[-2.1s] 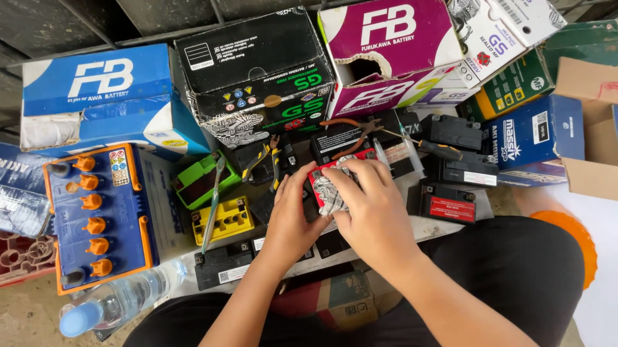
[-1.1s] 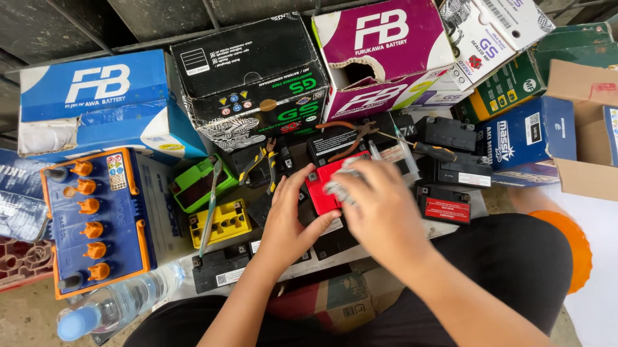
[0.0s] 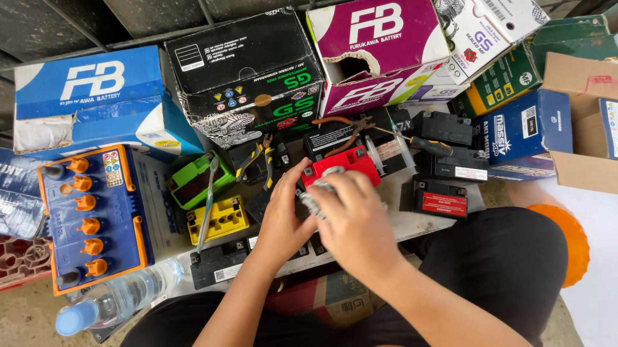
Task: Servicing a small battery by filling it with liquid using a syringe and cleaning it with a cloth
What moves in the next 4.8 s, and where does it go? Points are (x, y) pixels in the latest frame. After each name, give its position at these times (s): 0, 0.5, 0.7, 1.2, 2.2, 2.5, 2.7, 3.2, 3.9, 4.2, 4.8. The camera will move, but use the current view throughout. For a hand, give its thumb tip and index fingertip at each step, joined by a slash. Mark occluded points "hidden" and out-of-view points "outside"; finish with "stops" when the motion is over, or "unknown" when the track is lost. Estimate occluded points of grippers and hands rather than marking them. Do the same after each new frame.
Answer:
small red battery: (341, 173) (339, 176) (338, 176) (338, 178) (328, 187) (328, 187) (328, 187) (351, 190) (414, 219) (407, 217) (402, 219)
grey checked cloth: (323, 193) (390, 175) (384, 180) (386, 186) (296, 203) (248, 220) (266, 227) (279, 217) stops
left hand: (328, 210)/(305, 161) (331, 208)/(303, 159) (328, 208)/(301, 159) (333, 210)/(305, 164) (308, 251)/(285, 186) (263, 233)/(233, 206) (276, 242)/(249, 215) (284, 230)/(281, 204) stops
right hand: (319, 204)/(308, 189) (386, 175)/(384, 160) (374, 181)/(371, 164) (376, 182)/(375, 167) (314, 224)/(300, 168) (310, 225)/(317, 153) (336, 226)/(313, 157) (340, 218)/(325, 164) (397, 239)/(388, 198) (396, 236)/(382, 195) (404, 234)/(378, 202)

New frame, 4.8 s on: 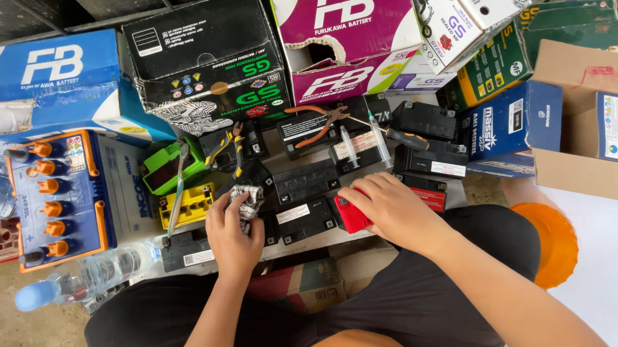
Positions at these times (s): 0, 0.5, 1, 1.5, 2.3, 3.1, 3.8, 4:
small red battery: (361, 210) (356, 210) (355, 202) (350, 196) stops
grey checked cloth: (247, 204) (248, 200) (249, 194) (246, 192) (240, 190) (215, 178) (239, 172) (242, 170)
left hand: (249, 216)/(246, 193) (249, 214)/(246, 192) (249, 214)/(245, 191) (252, 214)/(244, 192) (263, 210)/(237, 188) (241, 200)/(226, 186) (251, 196)/(243, 188) (254, 197)/(242, 185)
right hand: (370, 225)/(343, 191) (361, 226)/(339, 195) (360, 219)/(338, 189) (348, 236)/(348, 234) (344, 240)/(346, 241) (307, 195)/(302, 156) (366, 130)/(365, 116) (380, 117)/(381, 102)

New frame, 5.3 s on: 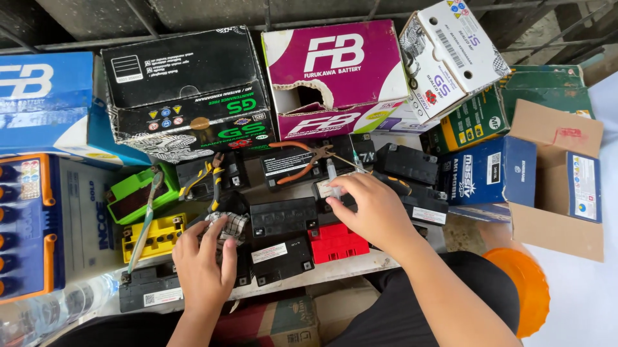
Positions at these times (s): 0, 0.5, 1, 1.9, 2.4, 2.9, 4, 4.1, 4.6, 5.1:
grey checked cloth: (226, 231) (210, 250) stops
small clear syringe: (332, 176) (309, 174) (309, 173) (302, 169) (301, 163) (272, 161) (271, 166) stops
syringe with green needle: (357, 161) (357, 161) (357, 161) (357, 161) (357, 161) (357, 161) (357, 161) (357, 161) (357, 161) (364, 173)
black and orange screwdriver: (381, 178) (381, 178) (381, 178) (381, 178) (381, 178) (379, 174) (429, 198) (429, 197) (427, 195) (429, 159)
left hand: (232, 242)/(223, 219) (233, 237)/(213, 214) (259, 197)/(273, 172) (297, 183)/(297, 167) (302, 175)/(292, 161) (278, 178)/(269, 155) (287, 176)/(276, 151) (289, 174)/(277, 150) (308, 176)/(293, 149) (353, 212)/(354, 180)
right hand: (333, 201)/(333, 186) (313, 199)/(317, 180) (313, 193)/(312, 176) (304, 189)/(309, 174) (298, 194)/(305, 173) (358, 188)/(357, 165) (424, 197)/(424, 160) (422, 196)/(425, 158) (415, 196)/(425, 153) (360, 192)/(369, 156)

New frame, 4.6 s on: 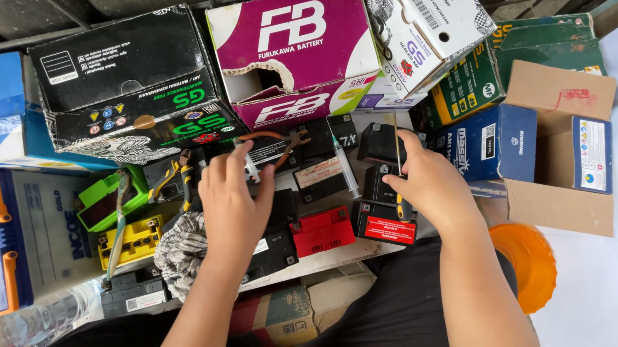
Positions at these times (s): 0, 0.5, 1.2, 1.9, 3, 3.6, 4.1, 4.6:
syringe with green needle: (345, 166) (339, 160) (351, 152) (359, 157) (377, 143) (337, 161) (332, 172) (379, 177)
black and orange screwdriver: (401, 181) (392, 147) stops
black battery with cream label: (322, 178) (319, 177) (319, 175) (323, 174) (330, 182) (249, 209) stops
left hand: (271, 169)/(249, 141) (328, 203)/(323, 169) (319, 194)/(321, 163) (321, 180)/(322, 160) (336, 215)/(332, 158) (258, 246)/(248, 183) (255, 245)/(244, 185) (260, 243)/(248, 180)
right hand: (392, 182)/(403, 134) (333, 182)/(340, 141) (355, 172)/(359, 134) (363, 177)/(369, 134) (377, 168)/(388, 115) (336, 182)/(339, 151) (337, 195)/(340, 152) (375, 198)/(370, 172)

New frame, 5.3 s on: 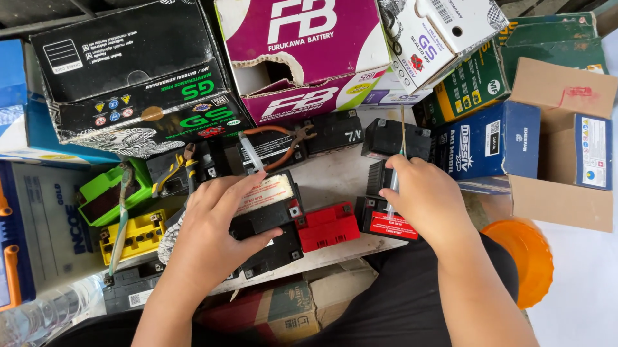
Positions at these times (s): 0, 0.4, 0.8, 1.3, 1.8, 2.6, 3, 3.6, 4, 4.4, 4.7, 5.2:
grey checked cloth: (171, 243) (171, 243) (171, 243) (201, 239) (190, 301) (244, 212) (241, 215) (231, 215) (187, 216) (269, 203) (188, 219) (194, 214)
syringe with green needle: (394, 180) (395, 181) (378, 195) stops
black battery with cream label: (261, 202) (259, 203) (250, 212) (250, 212) (250, 212) (259, 206) (262, 209) (262, 206) (274, 199) (267, 208) (276, 202) (276, 203)
left hand: (274, 235)/(263, 175) (274, 236)/(263, 173) (271, 243)/(218, 184) (215, 244)/(192, 213) (211, 303)/(185, 269) (256, 250)/(215, 184) (255, 246)/(227, 191) (254, 240)/(227, 192) (253, 235)/(228, 194) (253, 245)/(230, 190) stops
right hand: (387, 193)/(393, 168) (385, 190)/(389, 166) (346, 185)/(349, 163) (320, 204)/(314, 196) (254, 344)/(267, 340) (257, 208)/(257, 179) (261, 210)/(251, 188) (250, 208)/(242, 185) (200, 216)/(189, 196) (283, 197)/(279, 179) (202, 220)/(185, 200) (211, 210)/(200, 191)

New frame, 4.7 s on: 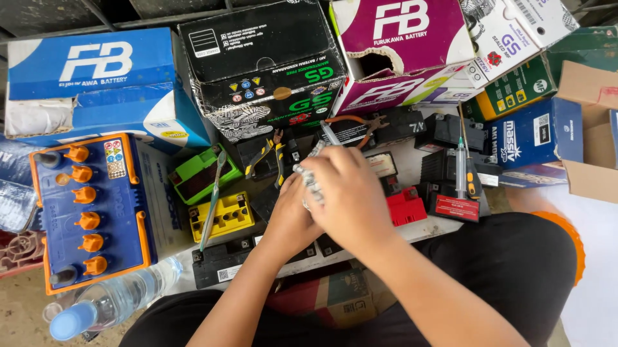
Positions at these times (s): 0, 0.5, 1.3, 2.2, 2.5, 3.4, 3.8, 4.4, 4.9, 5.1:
grey checked cloth: (313, 180) (316, 177) (352, 178) (374, 189) (353, 253) (381, 215) (384, 216) stops
green toothbrush: (213, 200) (213, 200) (213, 200) (213, 200) (213, 200) (213, 179) (216, 182) (337, 221) (332, 220) (341, 218)
left hand: (342, 213)/(326, 169) (345, 216)/(325, 166) (336, 219)/(322, 166) (343, 216)/(322, 164) (337, 216)/(323, 164) (227, 195)/(207, 166) (215, 198)/(209, 176) (326, 261)/(342, 219) (317, 260)/(339, 216) (322, 256)/(348, 218)
right hand: (310, 187)/(302, 166) (317, 179)/(313, 159) (346, 180)/(342, 155) (376, 178)/(374, 163) (348, 255)/(339, 245) (375, 203)/(385, 192) (370, 209)/(389, 190) stops

